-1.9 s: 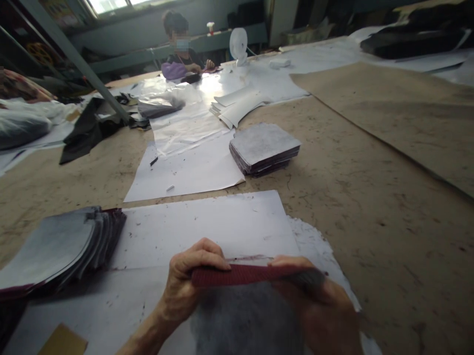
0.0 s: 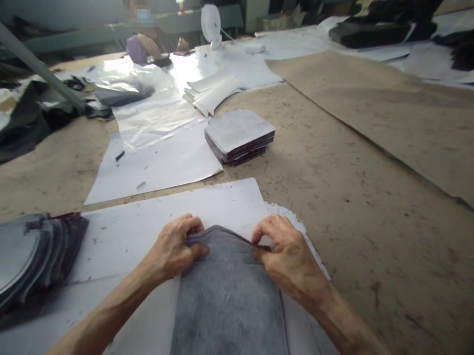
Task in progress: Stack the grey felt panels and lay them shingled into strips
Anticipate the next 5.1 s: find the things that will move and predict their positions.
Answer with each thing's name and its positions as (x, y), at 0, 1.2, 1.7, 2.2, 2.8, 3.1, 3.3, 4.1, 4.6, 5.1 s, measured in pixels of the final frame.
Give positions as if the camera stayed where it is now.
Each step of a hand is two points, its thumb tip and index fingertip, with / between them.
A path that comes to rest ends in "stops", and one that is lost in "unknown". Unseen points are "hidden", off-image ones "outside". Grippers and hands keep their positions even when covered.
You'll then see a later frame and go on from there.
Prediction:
bunch of grey felt panels: (230, 298) (230, 293) outside hidden hidden hidden hidden hidden hidden hidden
left hand: (204, 244)/(198, 241) (209, 277)/(206, 267) unknown
right hand: (265, 247)/(257, 244) (261, 282)/(268, 283) unknown

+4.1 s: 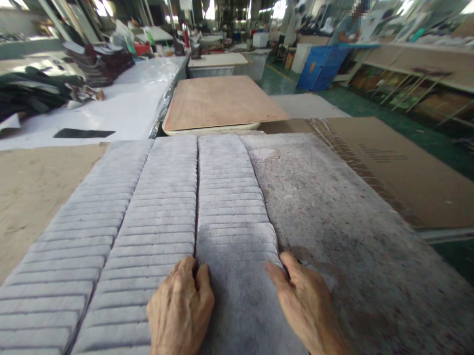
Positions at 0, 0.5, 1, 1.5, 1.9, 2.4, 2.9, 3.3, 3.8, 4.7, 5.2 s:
bunch of grey felt panels: (240, 296) (241, 294) (242, 294) (244, 302) (243, 300) (242, 294) (240, 292) (240, 290) (243, 287) stops
left hand: (199, 267)/(198, 280) (199, 255)/(206, 229) (203, 256)/(202, 248) (200, 261)/(189, 272) (199, 261)/(187, 275) (197, 260)/(187, 276) (198, 259)/(190, 276) (198, 258)/(192, 276) (197, 261)/(196, 270) (197, 262)/(196, 274) (198, 259)/(197, 276)
right hand: (271, 262)/(279, 279) (266, 251)/(264, 225) (264, 252)/(257, 227) (264, 252)/(276, 247) (272, 261)/(295, 282) (276, 261)/(297, 277) (276, 263)/(291, 279) (277, 260)/(281, 254) (267, 246)/(275, 241) (271, 255)/(284, 268) (272, 258)/(285, 267)

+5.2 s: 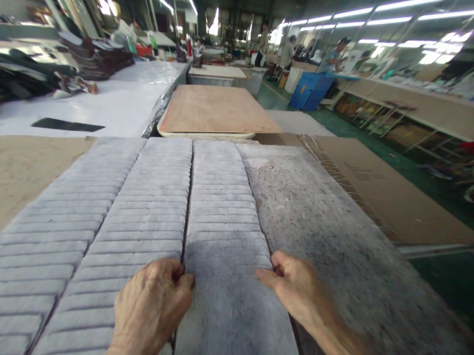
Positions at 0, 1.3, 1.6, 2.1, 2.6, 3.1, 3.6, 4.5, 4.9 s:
bunch of grey felt panels: (231, 301) (231, 350) (231, 350) (228, 343) (232, 333) (231, 330) (228, 325) stops
left hand: (184, 271)/(181, 289) outside/(164, 337) outside/(174, 330) (173, 333)/(184, 291) (187, 289)/(180, 301) (184, 284)/(178, 302) (182, 284)/(189, 264) (183, 279)/(176, 296) (183, 280)/(180, 280)
right hand: (262, 270)/(276, 281) outside/(192, 320) outside/(198, 317) (247, 298)/(243, 276) (260, 284)/(277, 298) (266, 282)/(287, 303) (269, 282)/(262, 259) (269, 276)/(282, 299) (268, 278)/(275, 283)

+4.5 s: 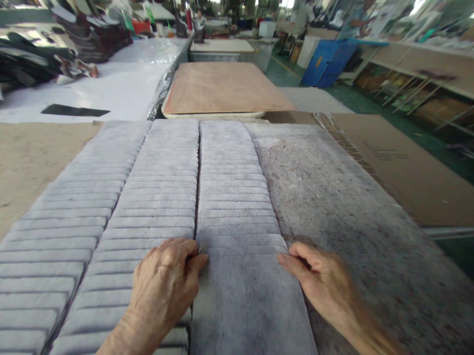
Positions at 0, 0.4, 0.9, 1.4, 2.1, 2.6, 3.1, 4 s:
bunch of grey felt panels: (247, 292) (244, 291) (245, 288) (246, 287) (244, 288) (245, 284) (244, 281) (243, 280)
left hand: (197, 252)/(191, 266) (198, 253)/(195, 253) (198, 250)/(203, 237) (201, 243)/(196, 255) (201, 244)/(198, 256) (204, 237)/(209, 220) (204, 242)/(195, 253) (201, 243)/(195, 257)
right hand: (282, 251)/(295, 272) (281, 252)/(288, 258) (278, 249)/(283, 245) (281, 247)/(295, 265) (279, 245)/(292, 264) (279, 237)/(274, 219) (275, 242)/(297, 258) (278, 244)/(290, 262)

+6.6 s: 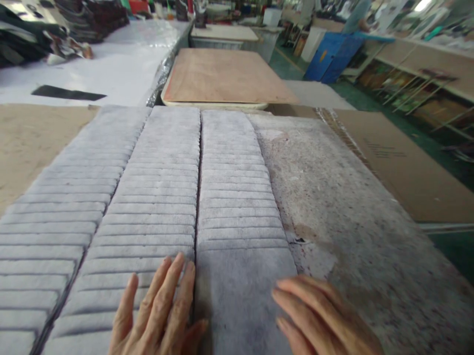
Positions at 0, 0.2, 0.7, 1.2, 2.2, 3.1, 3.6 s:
left hand: (195, 317)/(195, 268) (199, 281)/(211, 249) (203, 262)/(202, 266) (205, 260)/(204, 266) (263, 338)/(242, 259) (173, 334)/(156, 267) unknown

